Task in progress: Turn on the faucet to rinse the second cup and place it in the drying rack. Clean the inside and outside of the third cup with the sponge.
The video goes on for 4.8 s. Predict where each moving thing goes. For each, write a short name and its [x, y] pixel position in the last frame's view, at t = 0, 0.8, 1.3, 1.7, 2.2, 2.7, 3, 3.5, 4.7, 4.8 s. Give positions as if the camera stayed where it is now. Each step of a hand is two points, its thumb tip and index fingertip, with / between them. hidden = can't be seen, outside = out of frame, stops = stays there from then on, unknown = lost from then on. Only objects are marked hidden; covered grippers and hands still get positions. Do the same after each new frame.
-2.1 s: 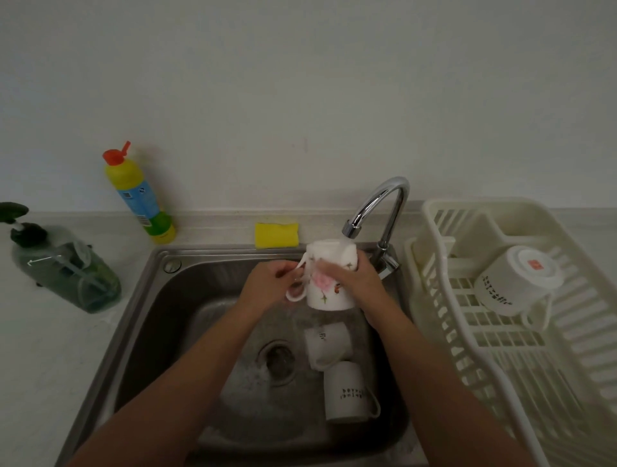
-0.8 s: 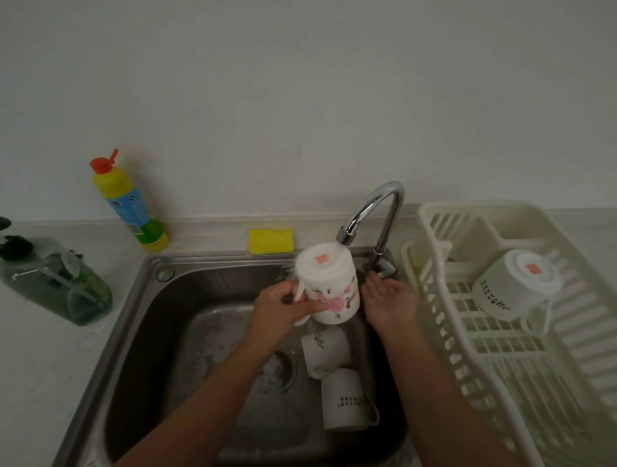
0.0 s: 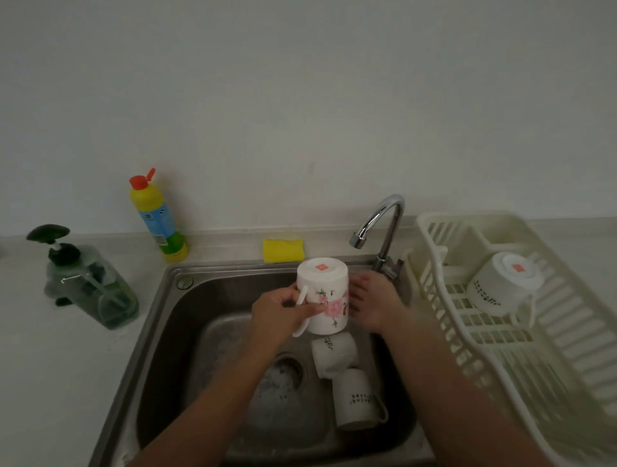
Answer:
white mug with pink flowers: [323, 296] [504, 266] [480, 284] [471, 280] [471, 283] [466, 281] stops
yellow sponge: [283, 250] [283, 250] [283, 250] [283, 250] [283, 250] [283, 250] [283, 250] [283, 250] [129, 253] [105, 250]
left hand: [322, 308]/[309, 308] [531, 289]/[487, 295] [505, 300]/[473, 304] [493, 299]/[462, 304] [477, 301]/[458, 301] [489, 275]/[473, 271] [375, 297]/[376, 295] [269, 267]/[263, 261] [97, 264]/[74, 234] [54, 265]/[40, 221]
right hand: [349, 276]/[337, 279] [537, 223]/[508, 238] [496, 274]/[489, 290] [480, 274]/[476, 281] [488, 289]/[482, 288] [515, 273]/[497, 272] [410, 275]/[399, 271] [307, 260]/[306, 252] [128, 252]/[134, 244] [97, 245]/[109, 241]

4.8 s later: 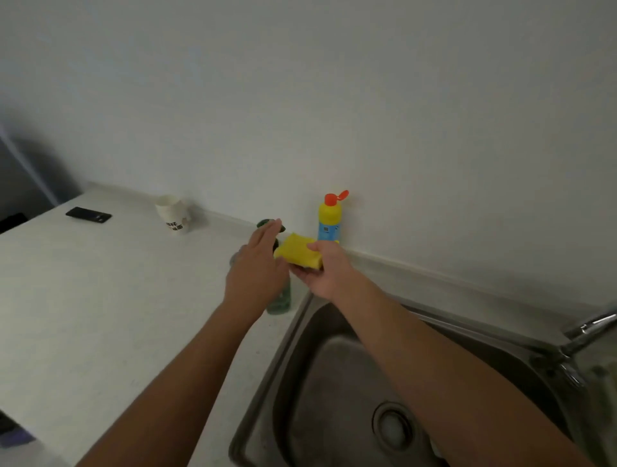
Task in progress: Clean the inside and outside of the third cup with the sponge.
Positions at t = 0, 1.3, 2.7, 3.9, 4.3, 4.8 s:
white mug with flowers and black lettering: [460, 435] [460, 435] [468, 424] [439, 417] [440, 416] [451, 402]
yellow sponge: [300, 251] [347, 251] outside [440, 444] [436, 453] [465, 426]
left hand: [277, 256]/[276, 219] [324, 260]/[330, 200] [469, 441]/[471, 447] [435, 384]/[412, 389] [438, 366]/[425, 377] [460, 452]/[436, 377]
right hand: [303, 248]/[306, 246] [350, 243]/[342, 240] [540, 466]/outside [450, 463]/[428, 439] outside/[430, 445] [443, 420]/[446, 404]

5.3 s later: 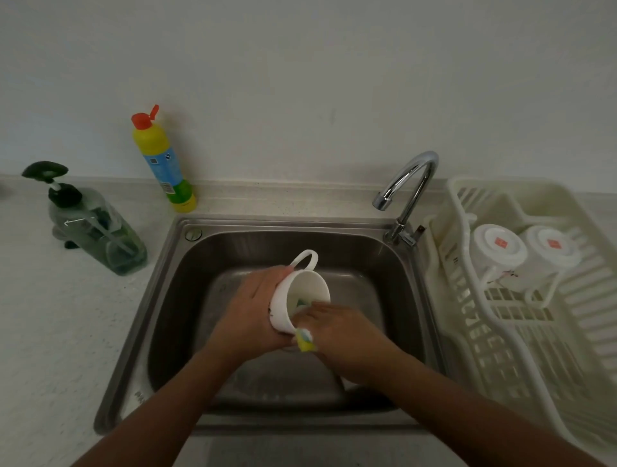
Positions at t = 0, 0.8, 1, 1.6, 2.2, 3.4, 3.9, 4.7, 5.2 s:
white mug with flowers and black lettering: [299, 299] [293, 316] [301, 311] [300, 298] [298, 317] [303, 313] [307, 311] [312, 307] [308, 328]
yellow sponge: [305, 334] [305, 306] [301, 344] [298, 327] [306, 312] [318, 336] [320, 297] [312, 301] [319, 318]
left hand: [311, 333]/[294, 269] [291, 353]/[310, 275] [298, 348]/[310, 273] [311, 325]/[298, 262] [302, 352]/[309, 279] [308, 350]/[326, 271] [307, 349]/[329, 272] [327, 341]/[299, 269] [310, 364]/[329, 278]
right hand: [290, 337]/[290, 320] [340, 341]/[310, 311] [298, 350]/[286, 322] [289, 327]/[281, 294] [331, 349]/[304, 328] [328, 324]/[308, 311] [325, 333]/[310, 320] [314, 342]/[304, 331] [336, 352]/[315, 339]

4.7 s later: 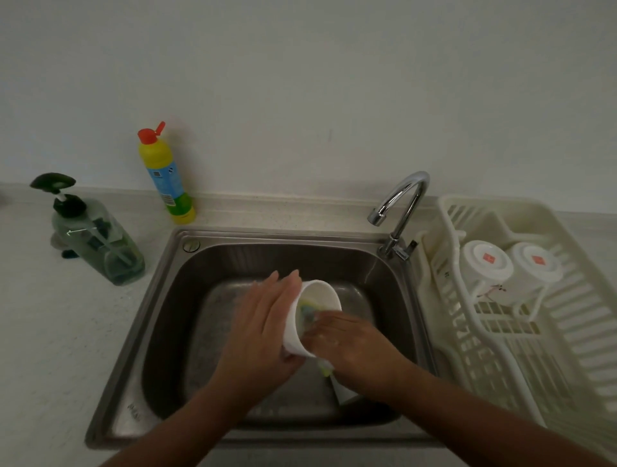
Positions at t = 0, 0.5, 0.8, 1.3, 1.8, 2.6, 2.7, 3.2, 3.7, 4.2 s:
white mug with flowers and black lettering: [310, 317] [308, 336] [307, 323] [313, 296] [303, 325] [288, 321] [299, 305] [298, 312] [295, 326] [303, 315]
yellow sponge: [309, 312] [316, 328] [313, 313] [322, 325] [305, 377] [291, 321] [302, 311] [299, 316] [315, 371] [303, 353]
left hand: [324, 352]/[297, 280] [307, 374]/[326, 290] [309, 363]/[327, 276] [317, 355]/[297, 282] [259, 287]/[286, 298] [276, 266]/[280, 259] [271, 303]/[272, 268] [306, 352]/[294, 268] [307, 364]/[310, 288] [312, 351]/[305, 279]
right hand: [311, 353]/[301, 342] [332, 363]/[311, 349] [326, 348]/[311, 340] [319, 340]/[308, 325] [288, 364]/[285, 351] [291, 354]/[284, 352] [299, 345]/[292, 338] [300, 379]/[283, 344] [317, 360]/[286, 329] [288, 354]/[273, 327]

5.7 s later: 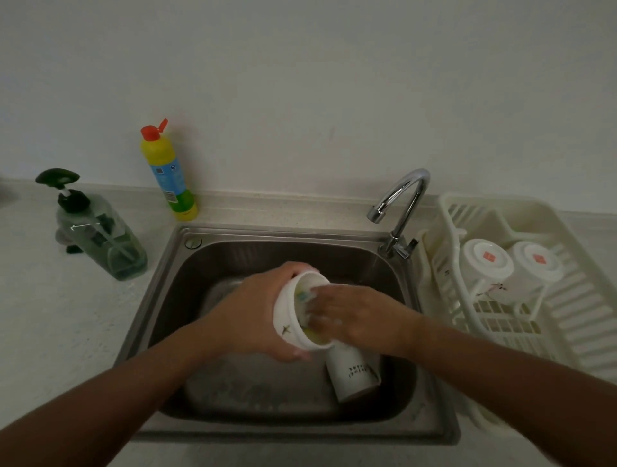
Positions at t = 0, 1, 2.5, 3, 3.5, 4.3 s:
white mug with flowers and black lettering: [300, 310] [311, 319] [313, 320] [318, 330] [323, 327] [317, 291]
yellow sponge: [306, 303] [318, 314] [335, 366] [319, 333] [354, 377] [322, 320]
left hand: [314, 352]/[320, 272] [318, 355]/[335, 279] [327, 365]/[318, 279] [318, 363]/[333, 293] [321, 363]/[352, 289] [297, 302]/[297, 273]
right hand: [327, 333]/[310, 321] [337, 331]/[320, 322] [319, 368]/[314, 353] [346, 363]/[323, 348] [347, 368]/[320, 347] [309, 323]/[304, 304]

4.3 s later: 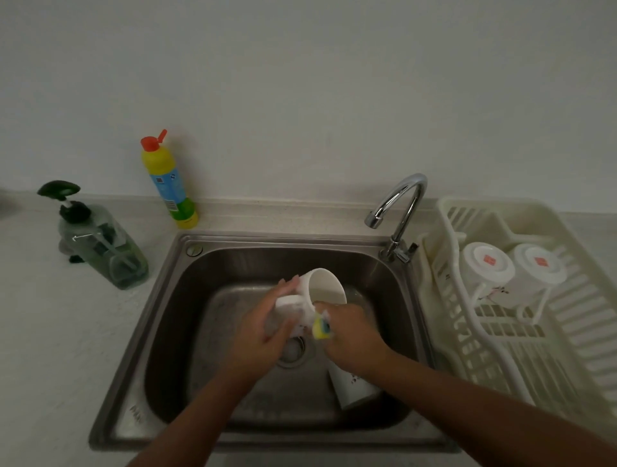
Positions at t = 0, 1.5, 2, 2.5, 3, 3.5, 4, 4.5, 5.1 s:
white mug with flowers and black lettering: [316, 298] [303, 282] [300, 308] [300, 308] [296, 286] [280, 280] [295, 293] [301, 305] [320, 320]
yellow sponge: [322, 326] [304, 309] [308, 327] [306, 331] [312, 289] [320, 272] [332, 291] [343, 305] [342, 291]
left hand: [296, 309]/[296, 280] [318, 312]/[287, 258] [314, 346]/[306, 271] [315, 337]/[313, 266] [312, 326]/[301, 254] [301, 280]/[276, 250] [322, 320]/[287, 260] [323, 342]/[292, 268] [342, 358]/[310, 290]
right hand: [310, 329]/[304, 310] [287, 313]/[289, 293] [334, 344]/[306, 323] [338, 345]/[317, 324] [321, 299]/[307, 288] [301, 284]/[313, 252] [338, 267]/[319, 271] [336, 280]/[316, 288] [320, 311]/[330, 298]

